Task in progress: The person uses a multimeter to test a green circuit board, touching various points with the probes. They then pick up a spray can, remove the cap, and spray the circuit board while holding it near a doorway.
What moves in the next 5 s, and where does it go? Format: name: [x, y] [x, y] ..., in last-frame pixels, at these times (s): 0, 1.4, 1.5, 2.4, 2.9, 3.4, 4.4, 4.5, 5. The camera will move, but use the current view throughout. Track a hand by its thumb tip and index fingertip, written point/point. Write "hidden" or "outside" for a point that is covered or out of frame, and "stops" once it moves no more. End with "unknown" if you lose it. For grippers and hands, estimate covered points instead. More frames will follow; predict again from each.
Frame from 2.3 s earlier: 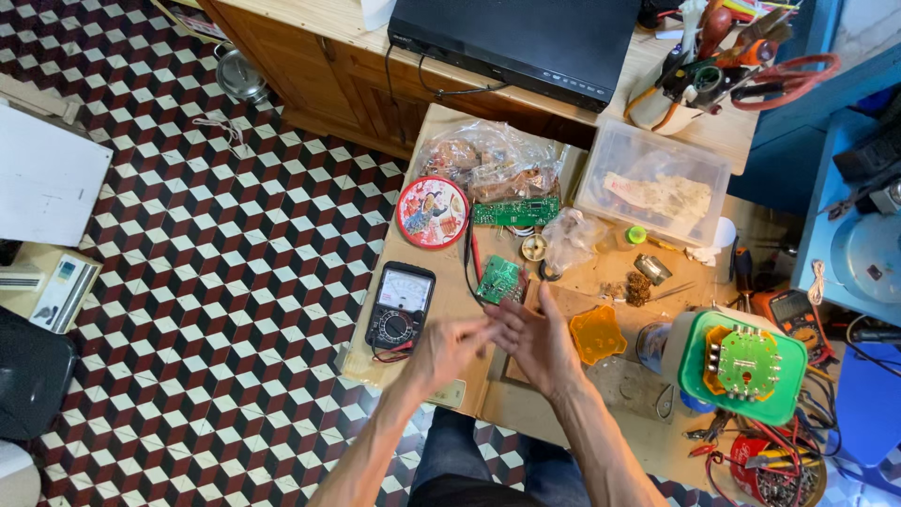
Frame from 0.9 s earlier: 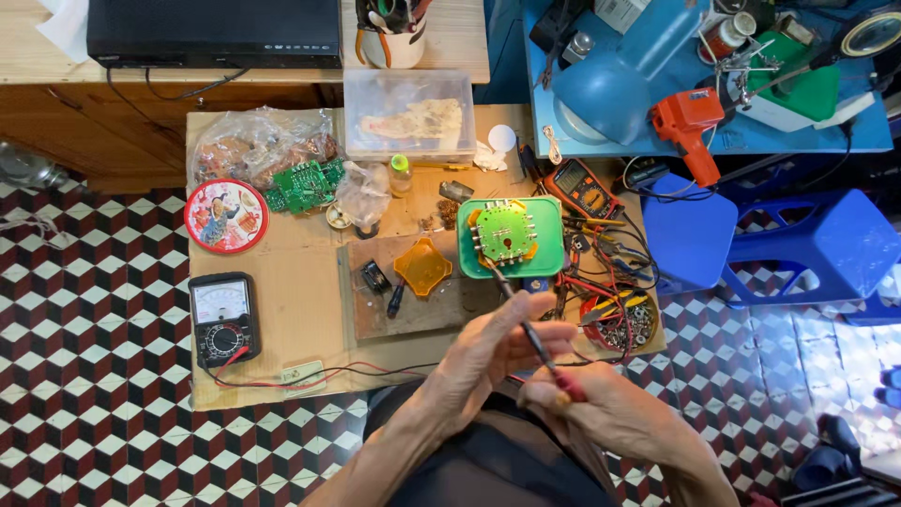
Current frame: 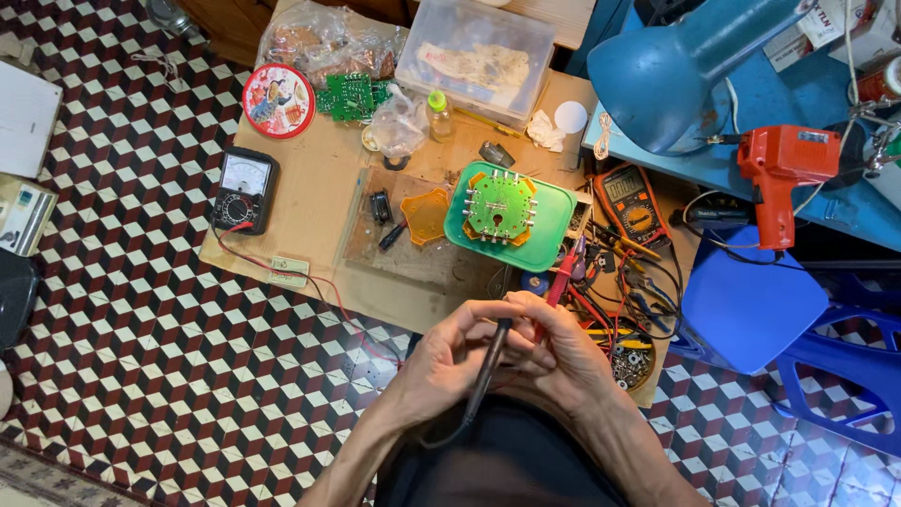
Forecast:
black multimeter probe: [489, 366] [455, 215] [459, 209] [481, 215] [485, 218] stops
red multimeter probe: [560, 282] [601, 250] [597, 251] [575, 240] [575, 240] [576, 243] [585, 207] [567, 187] [549, 181]
left hand: [496, 340]/[516, 314] [490, 219]/[491, 212] [493, 211]/[493, 205] [511, 223]/[508, 219] stops
right hand: [528, 298]/[522, 317] [584, 242]/[582, 220] [582, 242]/[573, 221] [563, 231]/[553, 226] [559, 231]/[548, 228] [560, 235]/[551, 233] [559, 199]/[558, 191] [542, 182]/[542, 172] [513, 180]/[513, 176]

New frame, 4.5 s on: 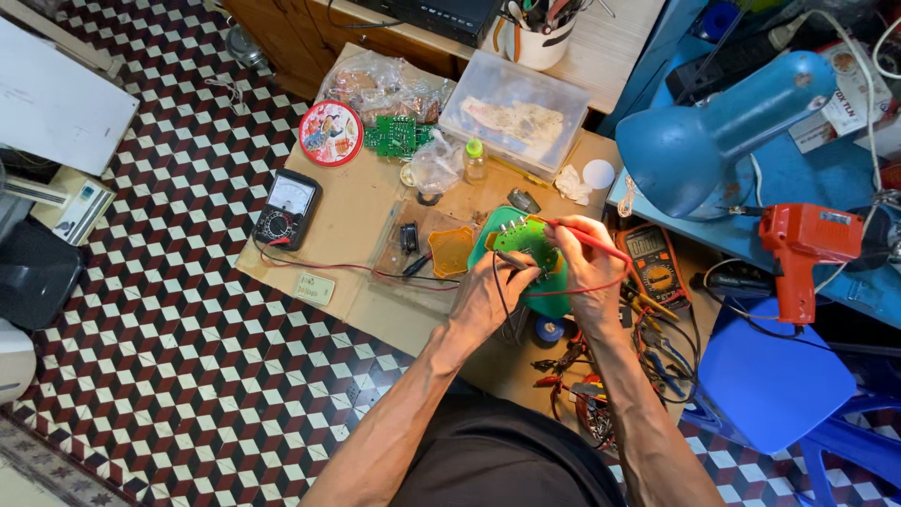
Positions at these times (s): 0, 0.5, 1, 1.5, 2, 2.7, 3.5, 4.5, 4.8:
black multimeter probe: [510, 261] [511, 259] [519, 256] [513, 260] [507, 260] [506, 259] [503, 252] [452, 197] [457, 193]
red multimeter probe: [586, 238] [569, 230] [563, 229] [561, 229] [607, 261] [587, 319] [584, 322] [582, 317] [579, 315]
left hand: [531, 273]/[531, 266] [531, 272]/[532, 266] [533, 273]/[534, 265] [533, 273]/[533, 266] [532, 273]/[535, 267] [534, 270]/[531, 262] [532, 265]/[528, 258] [484, 201]/[492, 212] [486, 201]/[495, 213]
right hand: [563, 231]/[563, 222] [535, 226]/[535, 223] [537, 225]/[538, 223] [536, 224]/[538, 222] [586, 246]/[585, 238] [575, 306]/[570, 294] stops

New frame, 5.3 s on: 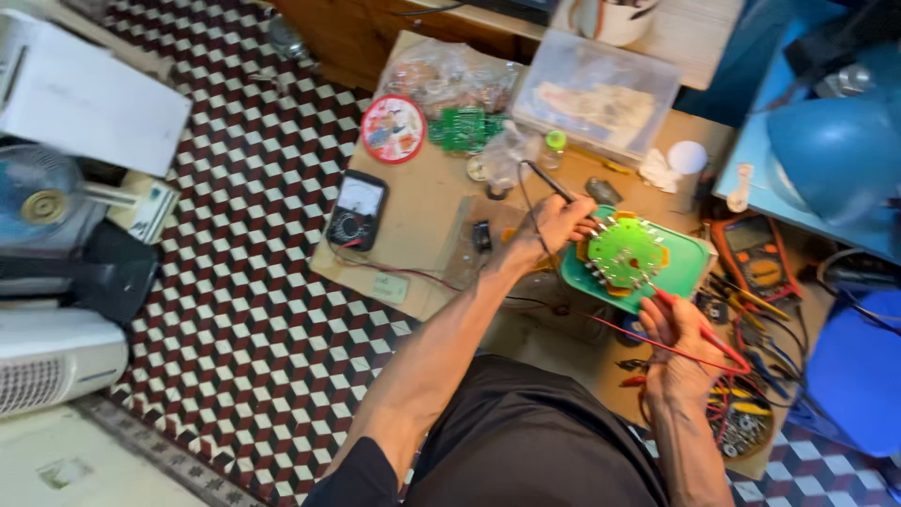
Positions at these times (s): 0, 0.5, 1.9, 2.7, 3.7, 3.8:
black multimeter probe: [556, 187] [560, 183] [535, 178] [547, 174] [552, 175] [557, 180]
left hand: [588, 202]/[592, 208] [591, 202]/[592, 214] [572, 187]/[579, 200] [587, 197]/[590, 211] stops

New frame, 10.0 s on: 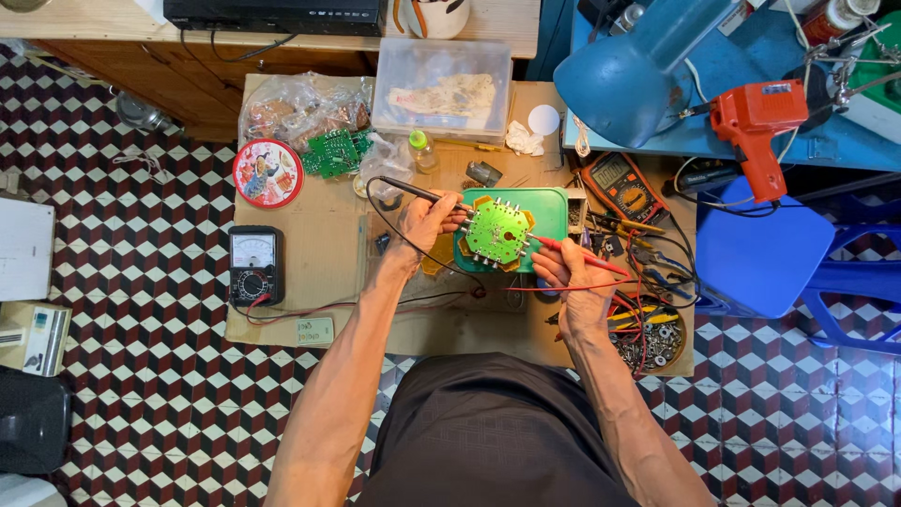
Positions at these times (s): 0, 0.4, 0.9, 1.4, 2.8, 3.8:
black multimeter probe: [418, 192] [417, 192] [418, 195] [409, 203] [411, 223] [411, 221]
left hand: [449, 197]/[459, 201] [448, 196]/[459, 201] [448, 198]/[458, 201] [440, 202]/[453, 205] [441, 224]/[454, 228] [440, 222]/[452, 230]
right hand: [569, 245]/[555, 243] [579, 262]/[563, 260] [568, 262]/[553, 260] [564, 260]/[550, 259] stops

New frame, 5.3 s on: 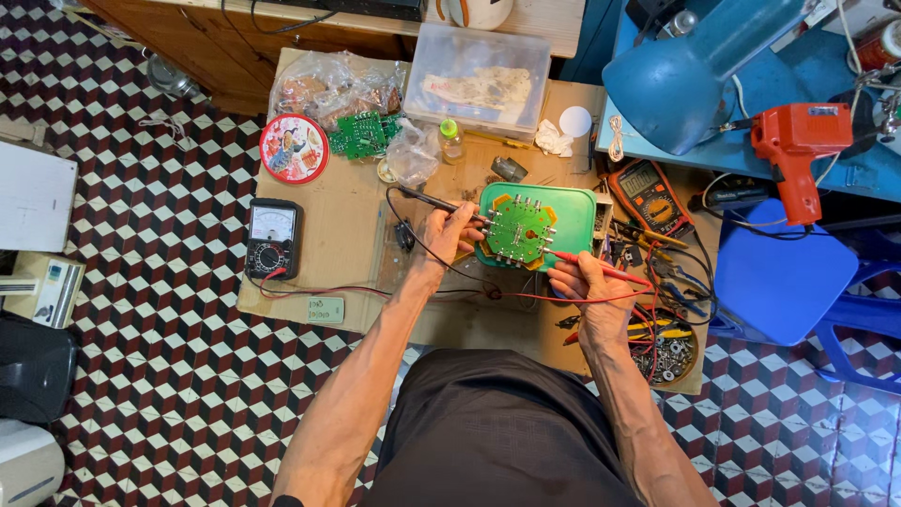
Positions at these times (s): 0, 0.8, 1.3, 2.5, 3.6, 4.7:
black multimeter probe: [438, 204] [434, 204] [435, 204] [443, 200] [440, 199] [397, 221]
left hand: [467, 206]/[475, 211] [465, 206]/[473, 212] [464, 204]/[473, 213] [472, 203]/[479, 208] [472, 204]/[479, 209] [417, 211]/[433, 213]
right hand: [586, 255]/[569, 254] [602, 252]/[587, 252] [599, 253]/[583, 252] [591, 245]/[581, 244] [591, 247]/[577, 245] [604, 251]/[586, 251]

